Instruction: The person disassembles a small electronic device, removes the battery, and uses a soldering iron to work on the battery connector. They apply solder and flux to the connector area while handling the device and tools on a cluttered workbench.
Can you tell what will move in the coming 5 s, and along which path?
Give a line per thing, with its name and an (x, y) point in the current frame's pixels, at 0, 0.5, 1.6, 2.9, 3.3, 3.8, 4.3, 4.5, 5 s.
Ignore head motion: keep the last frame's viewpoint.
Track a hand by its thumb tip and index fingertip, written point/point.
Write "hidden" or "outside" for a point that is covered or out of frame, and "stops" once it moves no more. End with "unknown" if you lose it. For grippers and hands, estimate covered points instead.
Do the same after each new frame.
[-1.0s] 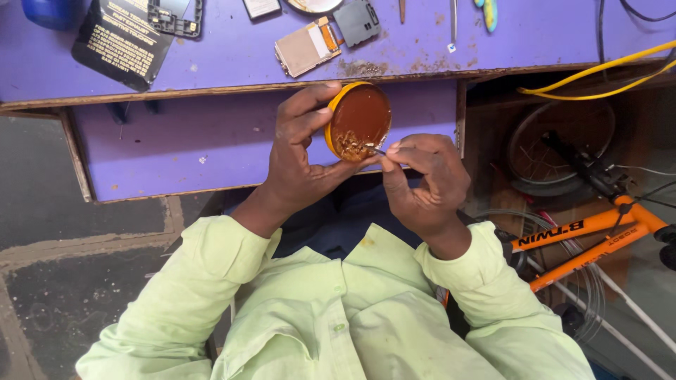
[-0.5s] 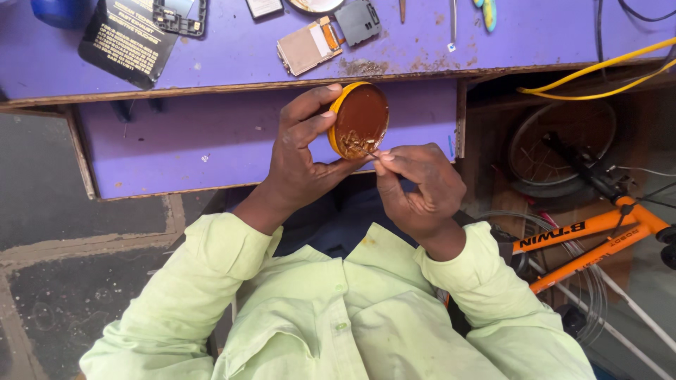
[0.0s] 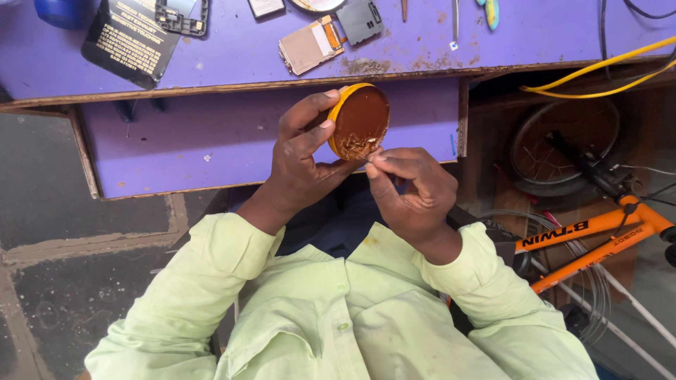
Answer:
yellow tin of brown flux: (358, 122) (355, 121) (348, 118) outside hidden hidden hidden hidden hidden
small thin metal tool: (364, 159) (356, 161) (378, 153) (429, 98) (377, 52) (354, 43) (355, 48) (357, 53) (359, 60)
phone circuit board with display: (331, 36) (331, 36) (331, 36) (331, 36) (331, 36) (343, 45) stops
left hand: (373, 155)/(330, 125) (371, 153)/(329, 124) (368, 151)/(316, 117) outside (334, 82)/(302, 15) (328, 76)/(302, 35) (334, 80)/(304, 33) stops
right hand: (370, 168)/(379, 162) (366, 174)/(372, 166) (391, 162)/(397, 154) (434, 114)/(442, 108) (387, 72)/(394, 62) (363, 64)/(365, 52) (367, 65)/(366, 54) (368, 69)/(365, 57) (372, 78)/(368, 69)

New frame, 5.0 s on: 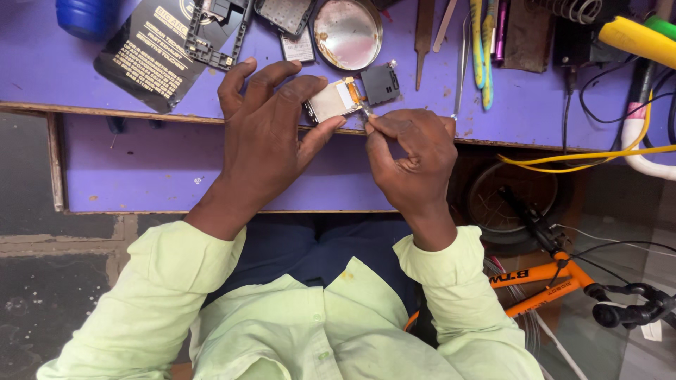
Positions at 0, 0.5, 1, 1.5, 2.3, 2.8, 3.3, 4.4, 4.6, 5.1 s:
small thin metal tool: (367, 112) (375, 111) (370, 118) (367, 99) (369, 105) (363, 116) (365, 119) (387, 100) stops
left hand: (341, 123)/(316, 80) (339, 124)/(320, 82) (340, 124)/(319, 80) (342, 124)/(321, 82) (340, 127)/(322, 84) (340, 127)/(320, 84) (340, 128)/(321, 86) (345, 135)/(315, 106) (344, 134)/(316, 111) (346, 139)/(313, 122)
right hand: (374, 129)/(374, 123) (379, 119)/(387, 112) (380, 126)/(383, 121) (370, 114)/(375, 106) (379, 119)/(380, 111) (375, 118)/(370, 112) (380, 126)/(373, 121) (396, 113)/(402, 97) stops

